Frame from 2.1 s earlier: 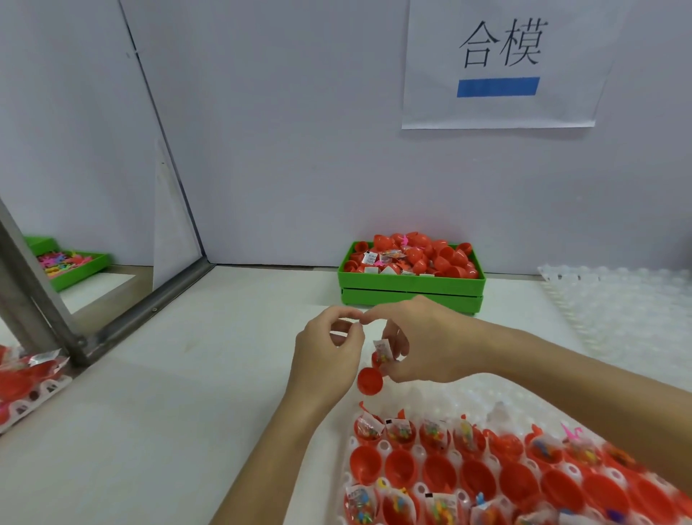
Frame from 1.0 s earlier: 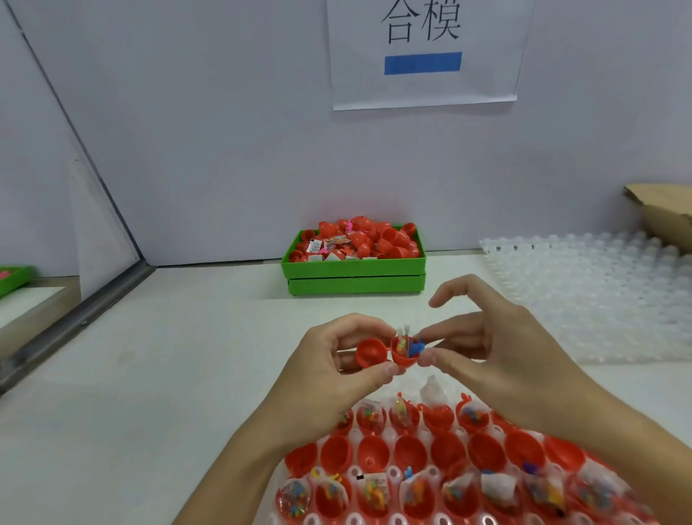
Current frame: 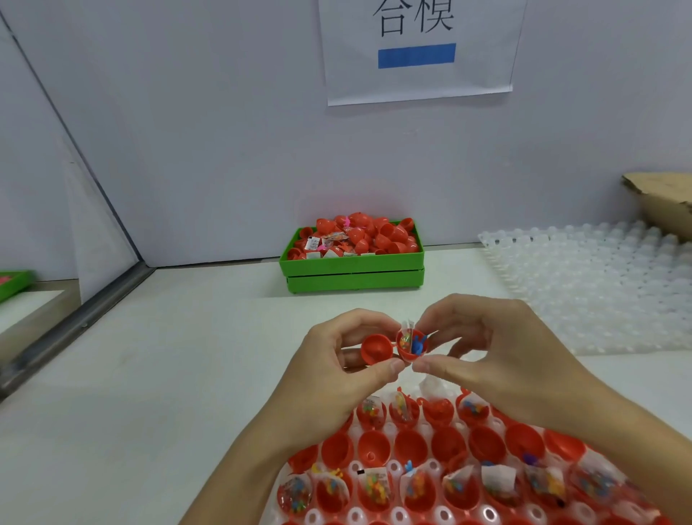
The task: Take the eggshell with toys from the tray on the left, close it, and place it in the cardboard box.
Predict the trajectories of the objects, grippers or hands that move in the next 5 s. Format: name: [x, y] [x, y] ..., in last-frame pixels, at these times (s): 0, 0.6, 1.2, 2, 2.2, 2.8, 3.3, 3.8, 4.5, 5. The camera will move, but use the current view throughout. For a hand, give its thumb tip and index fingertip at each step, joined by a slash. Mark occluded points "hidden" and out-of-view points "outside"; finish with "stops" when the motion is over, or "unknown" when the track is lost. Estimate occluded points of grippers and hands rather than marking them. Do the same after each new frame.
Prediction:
left hand: [405, 364]/[406, 332] [404, 364]/[403, 331] [407, 358]/[395, 322] [410, 350]/[409, 334] [408, 348]/[408, 337] [419, 356]/[402, 339] [418, 357]/[417, 339] [421, 360]/[421, 326] [413, 352]/[419, 335] [425, 352]/[412, 329]
right hand: [412, 367]/[416, 340] [426, 335]/[416, 329] [425, 356]/[412, 339] [411, 368]/[407, 331] [413, 362]/[408, 316] [413, 363]/[401, 344] [420, 351]/[406, 343] [415, 360]/[401, 349] [411, 367]/[402, 342] [413, 363]/[409, 337]

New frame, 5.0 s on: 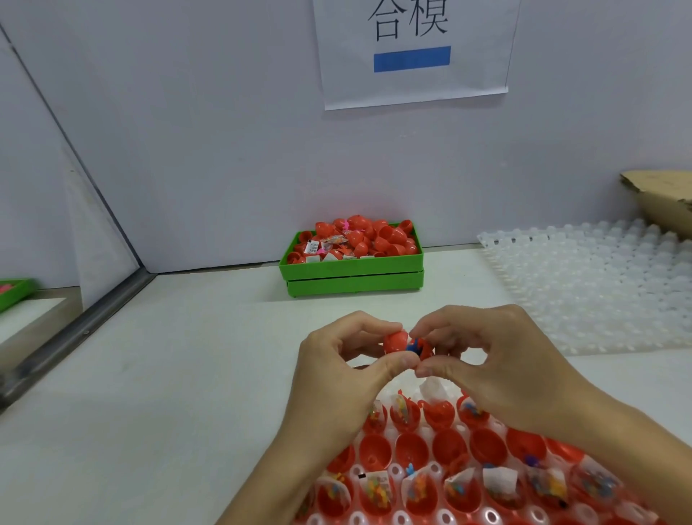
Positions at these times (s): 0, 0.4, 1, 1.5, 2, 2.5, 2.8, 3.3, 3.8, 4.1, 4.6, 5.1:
red plastic toy eggshell: [407, 345] [407, 347] [411, 339] [412, 336] [416, 337] [421, 343] [419, 339] [415, 338] [412, 330] [412, 335] [413, 338] [415, 346]
left hand: [424, 355]/[410, 332] [426, 363]/[411, 334] [411, 356]/[411, 321] [414, 353]/[402, 323] [415, 357]/[407, 321] [419, 364]/[413, 328] [417, 366]/[410, 323] [420, 360]/[414, 320] [411, 345]/[406, 307] [419, 352]/[407, 315] [414, 357]/[412, 317] [416, 364]/[418, 327]
right hand: [413, 365]/[408, 339] [415, 360]/[405, 338] [418, 354]/[409, 319] [420, 344]/[404, 319] [424, 345]/[414, 323] [431, 345]/[414, 335] [422, 351]/[418, 316] [416, 356]/[415, 326] [419, 351]/[421, 319] [419, 352]/[417, 323] [420, 349]/[417, 320] [420, 358]/[419, 334]

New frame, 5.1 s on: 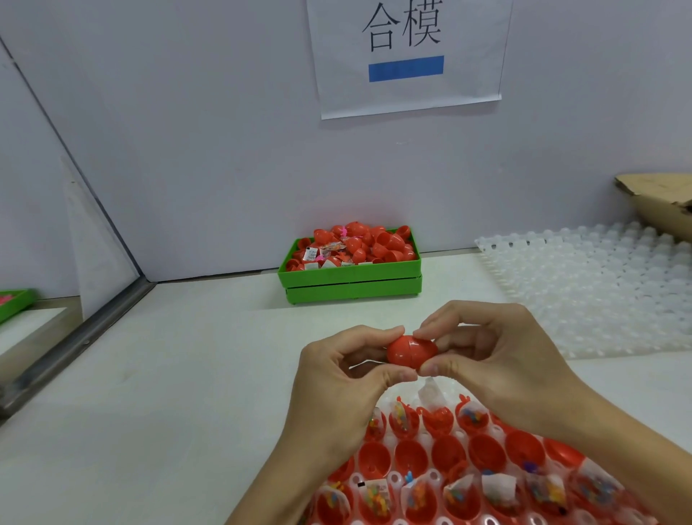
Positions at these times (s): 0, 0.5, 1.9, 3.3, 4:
red plastic toy eggshell: [412, 353] [412, 357] [406, 343] [426, 328] [404, 334]
left hand: [413, 371]/[414, 334] [405, 368]/[421, 339] [390, 354]/[415, 324] [424, 354]/[426, 302] [410, 341]/[413, 330]
right hand: [418, 365]/[415, 341] [426, 361]/[416, 351] [413, 350]/[415, 338] [444, 308]/[398, 332] [418, 334]/[403, 327]

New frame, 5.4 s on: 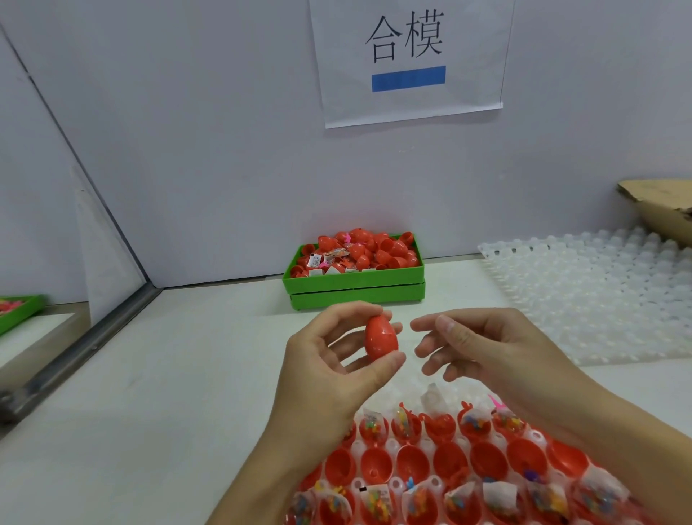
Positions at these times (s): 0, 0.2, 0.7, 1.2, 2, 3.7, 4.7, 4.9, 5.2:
red plastic toy eggshell: [381, 339] [365, 322] [372, 339] [407, 351] [415, 343] outside hidden hidden hidden
left hand: [410, 360]/[393, 314] [375, 334]/[362, 301] [399, 352]/[387, 303] [424, 377]/[409, 307] [451, 400]/[405, 298] unknown
right hand: [441, 319]/[409, 323] [444, 318]/[411, 321] [433, 334]/[408, 332] [416, 356]/[398, 346] [409, 350]/[393, 335] unknown

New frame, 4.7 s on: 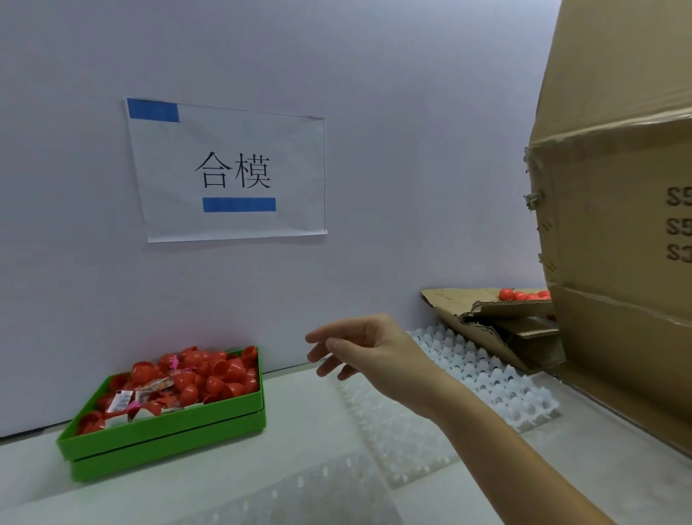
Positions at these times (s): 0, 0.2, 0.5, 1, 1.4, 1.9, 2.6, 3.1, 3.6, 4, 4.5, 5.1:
red plastic toy eggshell: hidden outside outside outside outside [263, 464] outside outside outside outside stops

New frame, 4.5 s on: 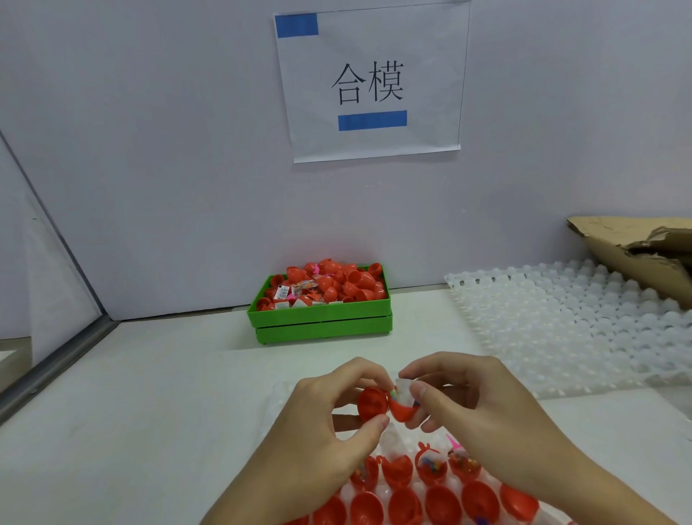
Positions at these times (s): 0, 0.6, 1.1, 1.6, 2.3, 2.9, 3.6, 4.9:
left hand: [386, 415]/[398, 389] [384, 415]/[404, 390] [383, 414]/[402, 376] [398, 407]/[395, 377] [399, 417]/[399, 390] [393, 415]/[396, 376] [387, 409]/[398, 361] [385, 411]/[409, 383]
right hand: [415, 386]/[400, 384] [414, 386]/[398, 385] [397, 414]/[394, 386] [405, 412]/[396, 383] [396, 424]/[398, 384] [400, 414]/[392, 378] [404, 411]/[394, 380] [404, 392]/[393, 374]

